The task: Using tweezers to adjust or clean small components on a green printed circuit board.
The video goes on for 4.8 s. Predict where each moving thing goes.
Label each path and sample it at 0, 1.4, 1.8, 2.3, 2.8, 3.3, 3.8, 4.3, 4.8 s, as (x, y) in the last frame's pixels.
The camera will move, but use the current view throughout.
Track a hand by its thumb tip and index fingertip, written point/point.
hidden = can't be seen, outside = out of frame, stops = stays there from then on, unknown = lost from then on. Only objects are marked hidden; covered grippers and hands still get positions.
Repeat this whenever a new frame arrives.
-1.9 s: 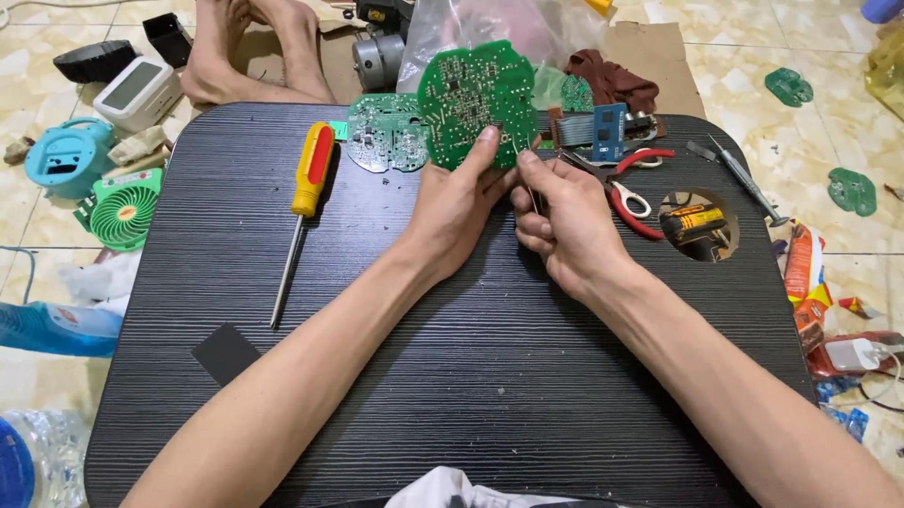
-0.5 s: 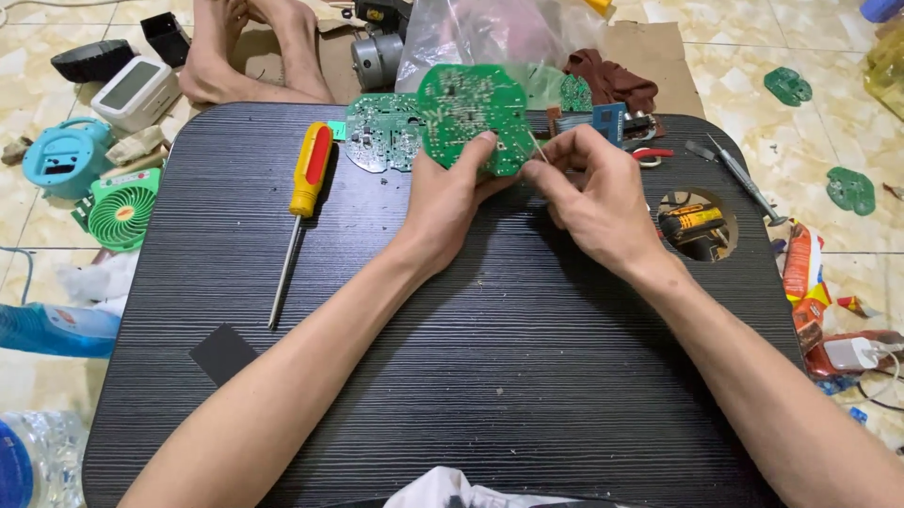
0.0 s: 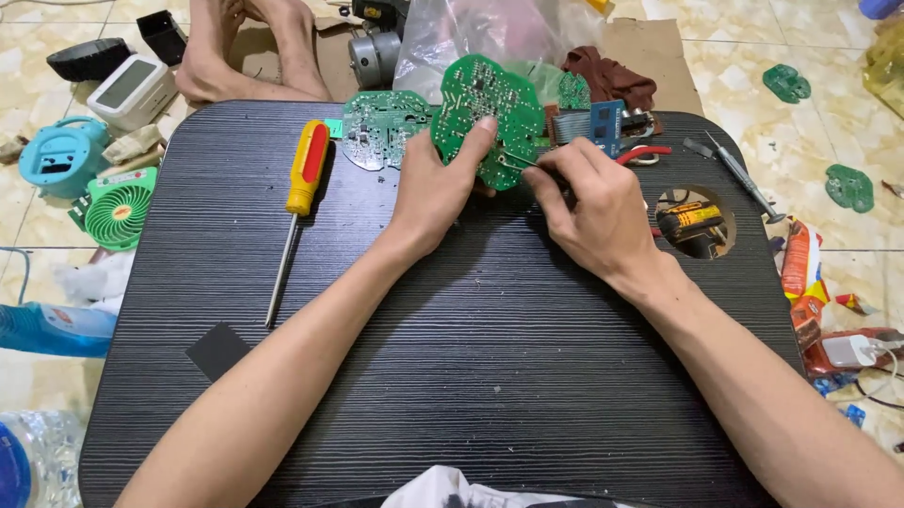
metal tweezers: (530, 164) (529, 170) (520, 172) (519, 176) (519, 169) (514, 176) stops
right hand: (525, 170)/(534, 171) (529, 171)/(538, 185) (521, 172)/(536, 187) (519, 175)/(538, 198) (523, 166)/(543, 193) (519, 178)/(540, 199) (523, 171)/(541, 197) (522, 167)/(546, 198) (515, 174)/(538, 198)

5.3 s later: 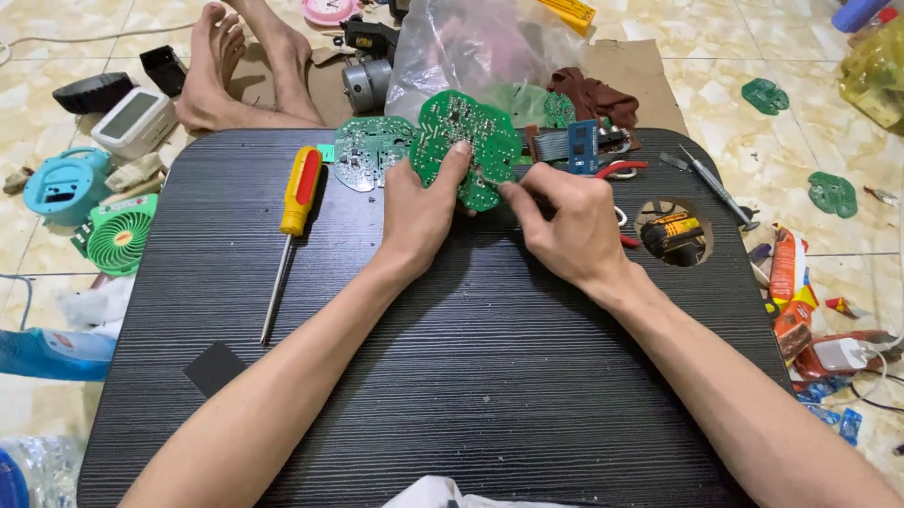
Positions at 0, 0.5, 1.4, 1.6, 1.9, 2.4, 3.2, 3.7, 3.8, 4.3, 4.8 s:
metal tweezers: (499, 183) (502, 182) (510, 170) (515, 164) (519, 168) (518, 161) (514, 162) (514, 163) (513, 165) stops
left hand: (467, 142)/(472, 176) (465, 140)/(474, 174) (464, 134)/(472, 160) (474, 146)/(468, 141) (480, 154)/(464, 137) (484, 159)/(472, 146) (480, 152)/(479, 152) (480, 156)/(483, 155) stops
right hand: (506, 183)/(526, 209) (507, 181)/(526, 204) (514, 175)/(527, 199) (518, 170)/(528, 191) (524, 175)/(532, 187) (524, 174)/(530, 185) (522, 163)/(522, 186) (523, 164)/(527, 194) (515, 169)/(526, 195) (511, 173)/(522, 202) (511, 173)/(520, 201)

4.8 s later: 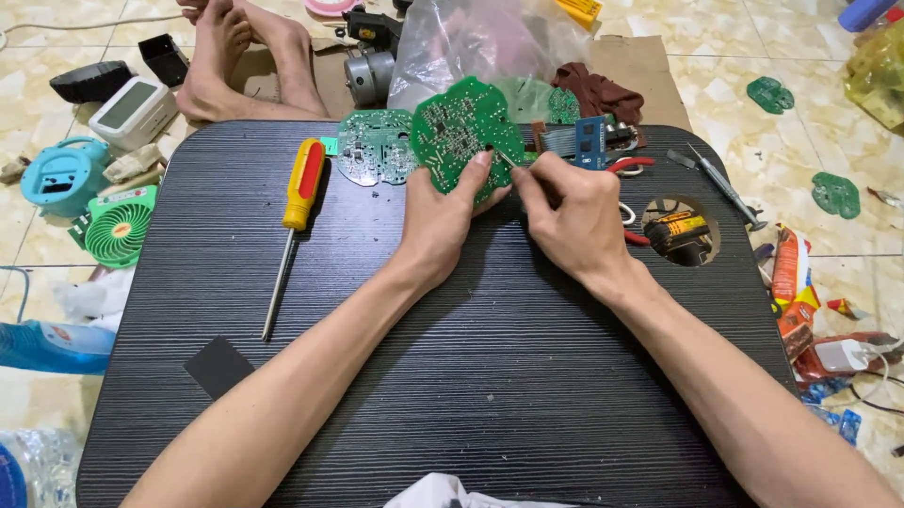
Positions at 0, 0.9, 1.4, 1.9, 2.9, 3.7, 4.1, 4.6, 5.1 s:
metal tweezers: (511, 164) (517, 163) (516, 160) (522, 160) (524, 156) (529, 172) (529, 170) (516, 163) (514, 159)
right hand: (516, 169)/(525, 198) (522, 168)/(524, 178) (522, 168)/(526, 185) (527, 166)/(529, 181) (529, 164)/(530, 173) (533, 187)/(539, 189) (529, 183)/(540, 190) (521, 169)/(533, 184) (520, 166)/(514, 184)

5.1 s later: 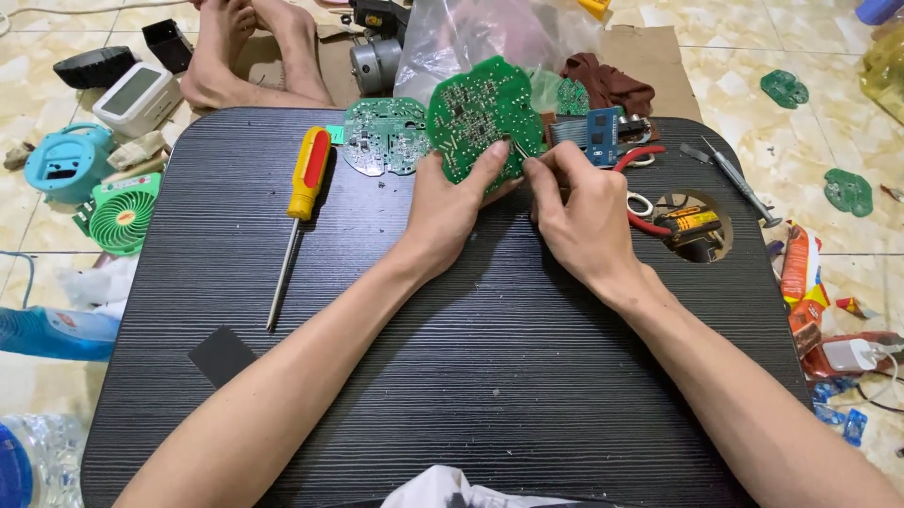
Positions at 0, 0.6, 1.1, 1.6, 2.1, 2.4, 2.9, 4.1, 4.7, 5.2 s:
left hand: (506, 143)/(502, 135) (502, 152)/(504, 139) (500, 152)/(500, 138) (507, 157)/(505, 142) (500, 151)/(499, 136) (501, 151)/(497, 137) (502, 153)/(498, 141) (509, 157)/(513, 143) (511, 161)/(518, 149) (510, 162)/(518, 152)
right hand: (532, 162)/(525, 181) (527, 158)/(526, 186) (527, 159)/(521, 191) (521, 165)/(520, 186) (529, 153)/(530, 167) (526, 156)/(526, 155) (531, 162)/(532, 162) (534, 170)/(534, 173) (527, 177)/(531, 178) (529, 178)/(533, 182)

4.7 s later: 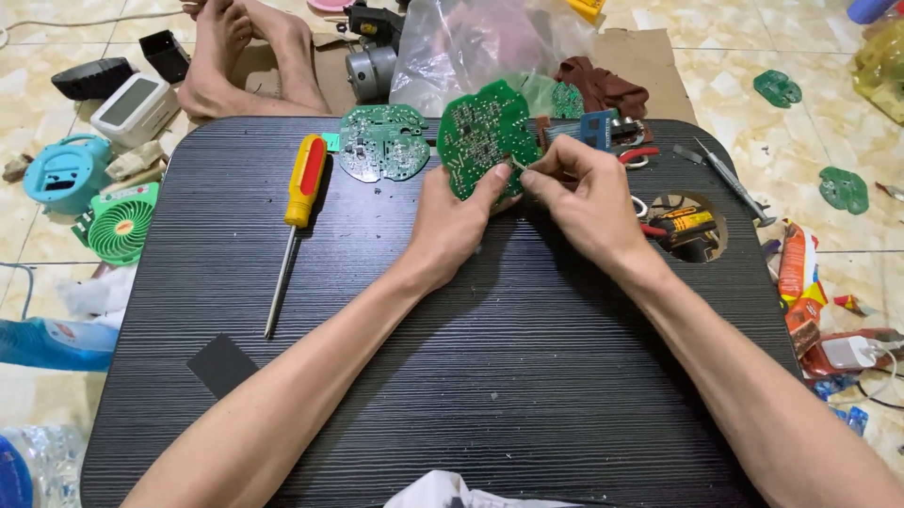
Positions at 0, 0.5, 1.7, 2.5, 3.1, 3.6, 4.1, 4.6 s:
green printed circuit board: (487, 140) (486, 139) (480, 135) (473, 132) (474, 134) (480, 142) (476, 139) (470, 132)
metal tweezers: (523, 168) (519, 166) (515, 165) (503, 165) (512, 162) (520, 164) (520, 164) (506, 167)
left hand: (506, 164)/(513, 151) (505, 164)/(513, 154) (498, 162)/(502, 153) (492, 160)/(491, 152) (490, 158)/(489, 150) (507, 162)/(497, 176) (508, 156)/(506, 166) (503, 163)/(493, 153)
right hand: (523, 179)/(526, 180) (525, 179)/(529, 184) (521, 171)/(517, 179) (510, 179)/(501, 186) (516, 170)/(518, 161) (532, 165)/(523, 164) (530, 168)/(526, 159) (508, 174)/(506, 167)

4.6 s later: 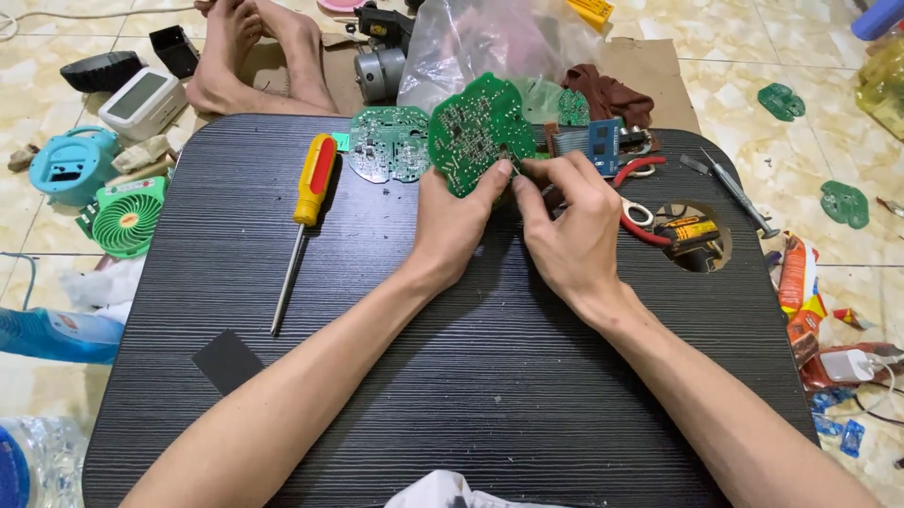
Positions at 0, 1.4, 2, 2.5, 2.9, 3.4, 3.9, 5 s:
right hand: (517, 177)/(515, 169) (534, 168)/(524, 164) (526, 174)/(524, 166) (530, 179)/(519, 177) (525, 179)/(513, 180) (530, 170)/(525, 174) stops

